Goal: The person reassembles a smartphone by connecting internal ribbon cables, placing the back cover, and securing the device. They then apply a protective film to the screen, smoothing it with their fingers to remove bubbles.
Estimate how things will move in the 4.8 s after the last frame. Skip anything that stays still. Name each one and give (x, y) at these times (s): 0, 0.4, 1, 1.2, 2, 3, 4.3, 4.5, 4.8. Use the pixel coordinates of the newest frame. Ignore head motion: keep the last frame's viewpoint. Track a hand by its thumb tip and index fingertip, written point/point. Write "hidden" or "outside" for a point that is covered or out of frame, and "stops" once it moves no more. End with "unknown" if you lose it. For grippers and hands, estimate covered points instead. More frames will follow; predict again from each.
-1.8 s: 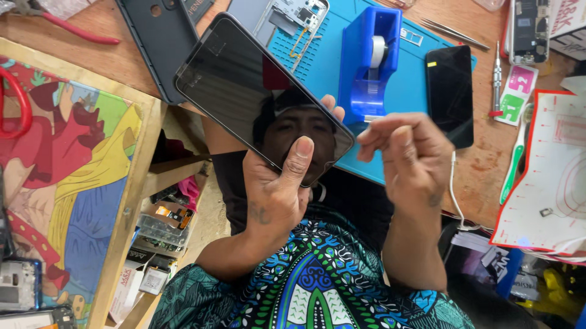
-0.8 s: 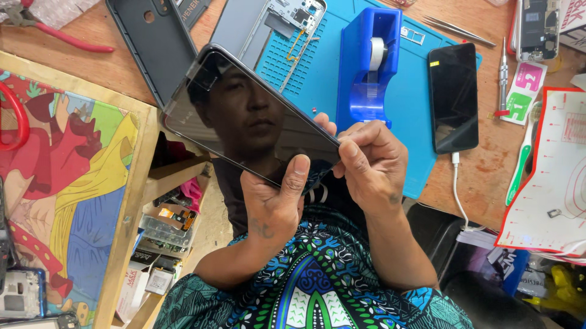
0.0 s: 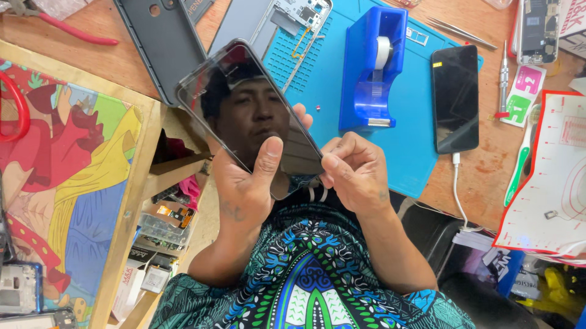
black smartphone with clear tape strips on its screen: (253, 117) (263, 125) (312, 134) (315, 133) (297, 114) (303, 115) (332, 149) (301, 127) (312, 131)
left hand: (277, 142)/(284, 115) (279, 139)/(284, 112) (324, 142)/(333, 123) (329, 140)/(337, 121) (312, 127)/(314, 99) (327, 138)/(338, 112) (326, 151)/(338, 136) (307, 139)/(324, 119) (322, 136)/(332, 118)
right hand: (330, 159)/(336, 162) (343, 134)/(330, 151) (389, 122)/(383, 117) (376, 119)/(378, 115) (372, 181)/(371, 179) (352, 164)/(362, 162) (362, 165)/(382, 163) (364, 148)/(383, 144) (372, 123)/(375, 113)

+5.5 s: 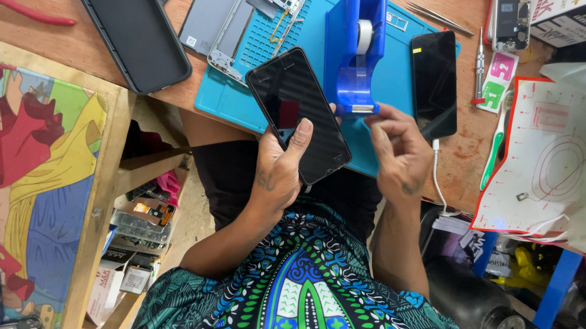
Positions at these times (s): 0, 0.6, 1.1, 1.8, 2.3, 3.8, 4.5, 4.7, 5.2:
black smartphone with clear tape strips on its screen: (299, 116) (294, 104) (293, 104) (294, 101) (302, 112) (296, 124) (272, 104) (274, 107) (277, 107)
left hand: (309, 122)/(321, 104) (316, 129)/(330, 107) (316, 129)/(329, 106) (306, 123)/(319, 96) (305, 127)/(324, 103) (332, 150)/(331, 138) (307, 126)/(309, 109) (309, 129)/(311, 113) (312, 131)/(314, 114)
right hand: (374, 130)/(373, 129) (331, 173)/(337, 174) (330, 168)/(341, 173) (334, 176)/(330, 158) (335, 177)/(340, 166) (356, 154)/(359, 161) (416, 126)/(396, 149) (387, 108)/(385, 106) (335, 166)/(349, 159)

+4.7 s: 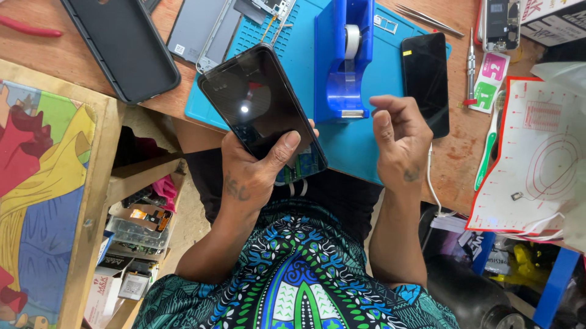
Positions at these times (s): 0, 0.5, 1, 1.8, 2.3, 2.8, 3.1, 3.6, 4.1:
black smartphone with clear tape strips on its screen: (264, 113) (266, 113) (256, 104) (295, 105) (292, 104) (306, 121) (309, 122) (314, 124) (312, 133)
left hand: (299, 135)/(301, 118) (302, 137)/(304, 120) (293, 125)/(294, 110) (321, 125)/(318, 106) (315, 122)/(310, 103) (321, 144)/(318, 127) (323, 150)/(321, 129) (325, 150)/(323, 128) (334, 162)/(323, 107)
right hand: (377, 112)/(376, 109) (328, 170)/(342, 163) (321, 186)/(318, 167) (360, 111)/(359, 110) (355, 130)/(353, 128) (338, 180)/(354, 177) (332, 177)/(350, 174) (327, 178)/(346, 170) (328, 194)/(341, 184)

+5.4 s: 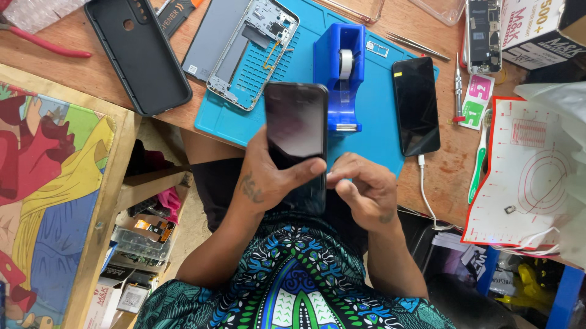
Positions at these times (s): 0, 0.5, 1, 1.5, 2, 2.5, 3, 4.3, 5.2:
black smartphone with clear tape strips on its screen: (297, 144) (296, 128) (337, 175) (310, 155) (310, 154) (308, 171) (310, 174) (309, 174) (310, 183)
left hand: (323, 163)/(308, 130) (250, 161)/(275, 125) (338, 177)/(332, 187) (302, 127)/(315, 143) (300, 123)/(301, 152) (315, 149)/(318, 162) (319, 155)/(324, 163) (327, 171)/(320, 151) (312, 154)/(321, 153)
right hand: (325, 187)/(330, 181) (343, 158)/(359, 139) (335, 163)/(356, 115) (353, 120)/(353, 119) (349, 139)/(348, 138) (353, 165)/(362, 161) (339, 162)/(357, 162) (343, 168)/(343, 150) (340, 170)/(339, 161)

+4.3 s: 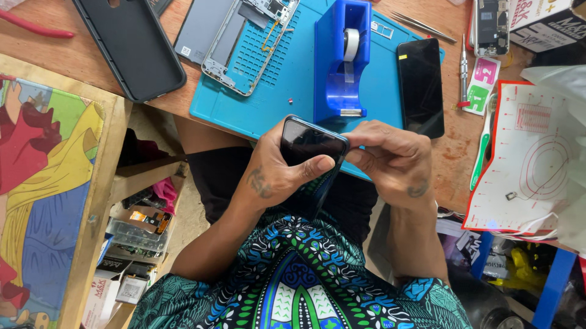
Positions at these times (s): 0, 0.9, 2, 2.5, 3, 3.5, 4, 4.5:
black smartphone with clear tape strips on its screen: (310, 164) (311, 174) (298, 144) (295, 142) (294, 144) (298, 149) (302, 155) (300, 137)
left hand: (329, 162)/(321, 141) (313, 144)/(321, 143) (310, 152)/(309, 134) (308, 150)/(307, 134) (311, 153)/(308, 135) (315, 160)/(321, 140) (321, 168)/(322, 151) (318, 152)/(319, 134)
right hand: (345, 158)/(345, 140) (342, 161)/(341, 151) (313, 175)/(328, 111) (311, 194)/(327, 131) (302, 184)/(328, 107) (352, 143)/(349, 139) (340, 153)/(342, 130) (344, 185)/(341, 138)

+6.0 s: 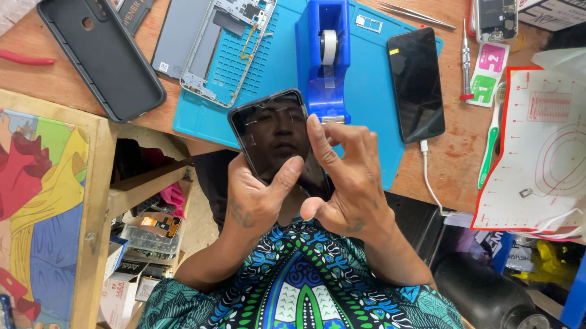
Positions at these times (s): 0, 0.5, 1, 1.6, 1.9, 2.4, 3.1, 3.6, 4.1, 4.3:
black smartphone with clear tape strips on its screen: (279, 151) (275, 149) (288, 152) (285, 152) (282, 153) (277, 155) (272, 149) (279, 146) (279, 138) (281, 136)
left hand: (298, 160)/(296, 137) (294, 153)/(300, 126) (307, 163)/(311, 147) (303, 161)/(308, 148) (301, 163)/(308, 147) (296, 160)/(304, 143) (287, 154)/(299, 129) (288, 145)/(297, 131) (294, 134)/(299, 118) (297, 132)/(303, 118)
right hand: (296, 215)/(309, 121) (352, 161)/(344, 161) (321, 155)/(331, 159) (322, 158)/(328, 159) (327, 160)/(329, 161) (340, 159)/(338, 148) (321, 194)/(331, 171) (384, 124)/(385, 112) (334, 116)/(336, 110) (341, 128)/(342, 125)

